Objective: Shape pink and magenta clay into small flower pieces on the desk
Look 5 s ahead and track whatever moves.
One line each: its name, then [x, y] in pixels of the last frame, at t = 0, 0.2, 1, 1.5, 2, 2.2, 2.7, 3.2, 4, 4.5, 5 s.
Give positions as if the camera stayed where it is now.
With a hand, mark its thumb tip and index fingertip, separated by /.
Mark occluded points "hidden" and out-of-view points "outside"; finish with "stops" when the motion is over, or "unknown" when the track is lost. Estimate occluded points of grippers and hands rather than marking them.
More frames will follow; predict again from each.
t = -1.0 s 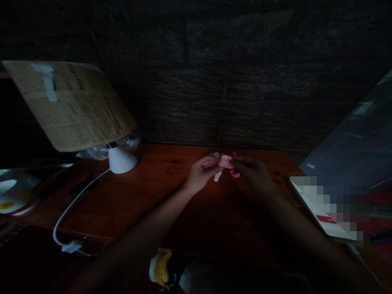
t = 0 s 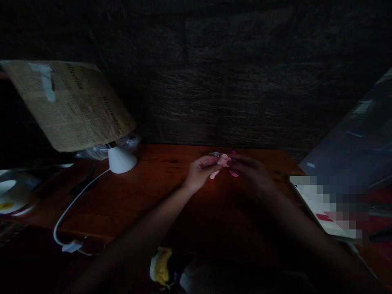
right hand: [227, 163]/[225, 157] [225, 166]/[222, 158] [224, 163]/[221, 159] [223, 164]/[222, 161] [225, 166]/[224, 160] [225, 165]/[224, 162] [226, 163]/[225, 167] [224, 165]/[224, 164] [228, 161]/[226, 163] [229, 159]/[231, 160] [225, 167]/[228, 155]

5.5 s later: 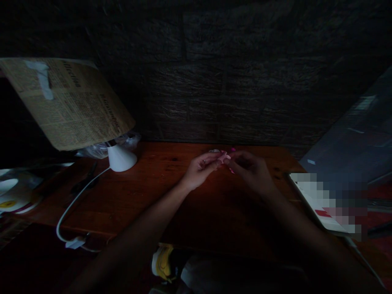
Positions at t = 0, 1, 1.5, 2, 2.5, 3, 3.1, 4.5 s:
pink clay flower with stem: [223, 158] [220, 162] [217, 167] [218, 163] [220, 162] [222, 159] [223, 158] [222, 162]

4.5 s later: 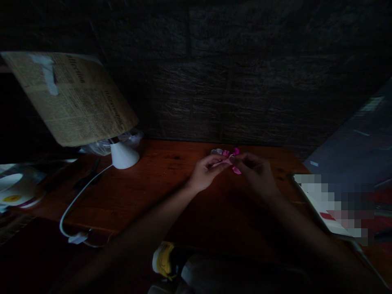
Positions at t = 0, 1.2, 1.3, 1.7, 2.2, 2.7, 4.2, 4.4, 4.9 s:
left hand: [230, 166]/[228, 160] [227, 161]/[228, 157] [225, 160]/[226, 157] [224, 159]/[227, 158] [224, 159]/[226, 157] [228, 161]/[230, 160] [230, 162]/[232, 162] [229, 161]/[231, 162] [225, 158]/[225, 155]
right hand: [229, 160]/[230, 163] [228, 161]/[231, 157] [228, 162]/[234, 152] [225, 166]/[225, 156] [228, 162]/[232, 153] [228, 163]/[228, 164] [228, 163]/[228, 163] [227, 163]/[228, 163] [232, 157]/[229, 158]

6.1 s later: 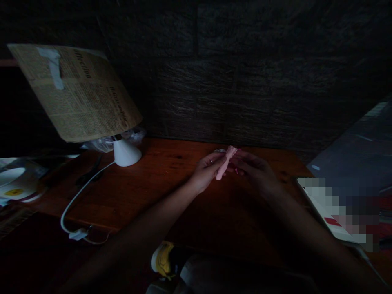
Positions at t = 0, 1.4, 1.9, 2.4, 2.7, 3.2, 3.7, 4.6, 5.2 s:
left hand: [230, 159]/[231, 155] [232, 161]/[233, 162] [236, 167]/[232, 164] [235, 169]/[233, 165] [235, 166]/[233, 164] [233, 165]/[232, 163] [235, 165]/[236, 159] [230, 163]/[230, 159] [231, 165]/[230, 160]
right hand: [233, 162]/[230, 156] [237, 167]/[233, 166] [236, 168]/[234, 167] [234, 167]/[233, 167] [234, 166]/[233, 165] [235, 166]/[233, 164] [239, 158]/[238, 157] [235, 162]/[236, 154] [233, 163]/[235, 154]

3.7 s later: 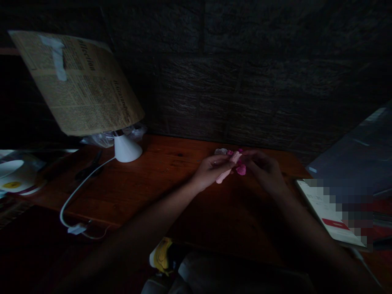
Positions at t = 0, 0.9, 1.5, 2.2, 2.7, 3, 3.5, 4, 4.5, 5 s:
left hand: [237, 165]/[238, 159] [232, 162]/[232, 158] [233, 164]/[232, 159] [229, 161]/[230, 156] [230, 160]/[231, 154] [235, 166]/[235, 154] [238, 174]/[236, 164] [233, 168]/[231, 163] [228, 166]/[232, 158] [231, 170]/[238, 162]
right hand: [241, 158]/[240, 156] [237, 161]/[238, 153] [236, 162]/[237, 154] [241, 155]/[241, 156] [237, 156]/[233, 167] [238, 158]/[234, 163] [233, 172]/[233, 162] [235, 171]/[231, 159] [236, 163]/[231, 164] [234, 165]/[230, 166]

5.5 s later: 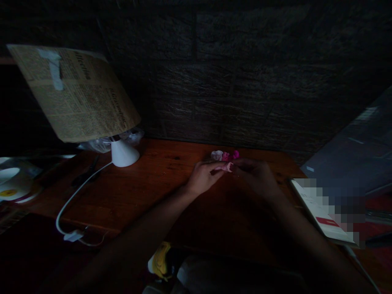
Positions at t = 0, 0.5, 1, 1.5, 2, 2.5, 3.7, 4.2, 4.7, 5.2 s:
pink clay flower with stem: [226, 167] [221, 166] [221, 164] [231, 186] stops
small pink clay piece: hidden hidden hidden hidden [204, 171] [223, 166] stops
left hand: [227, 171]/[231, 167] [224, 168]/[227, 166] [225, 168]/[225, 165] [231, 191]/[232, 183] [208, 179]/[208, 171] [227, 175]/[225, 162] [223, 169]/[225, 164] [217, 165]/[219, 162] [223, 165]/[224, 163] [219, 168]/[221, 165]
right hand: [229, 166]/[226, 166] [226, 167]/[225, 166] [235, 164]/[230, 165] [239, 161]/[237, 156] [240, 159]/[235, 160] [230, 166]/[225, 168] [226, 171]/[221, 171] stops

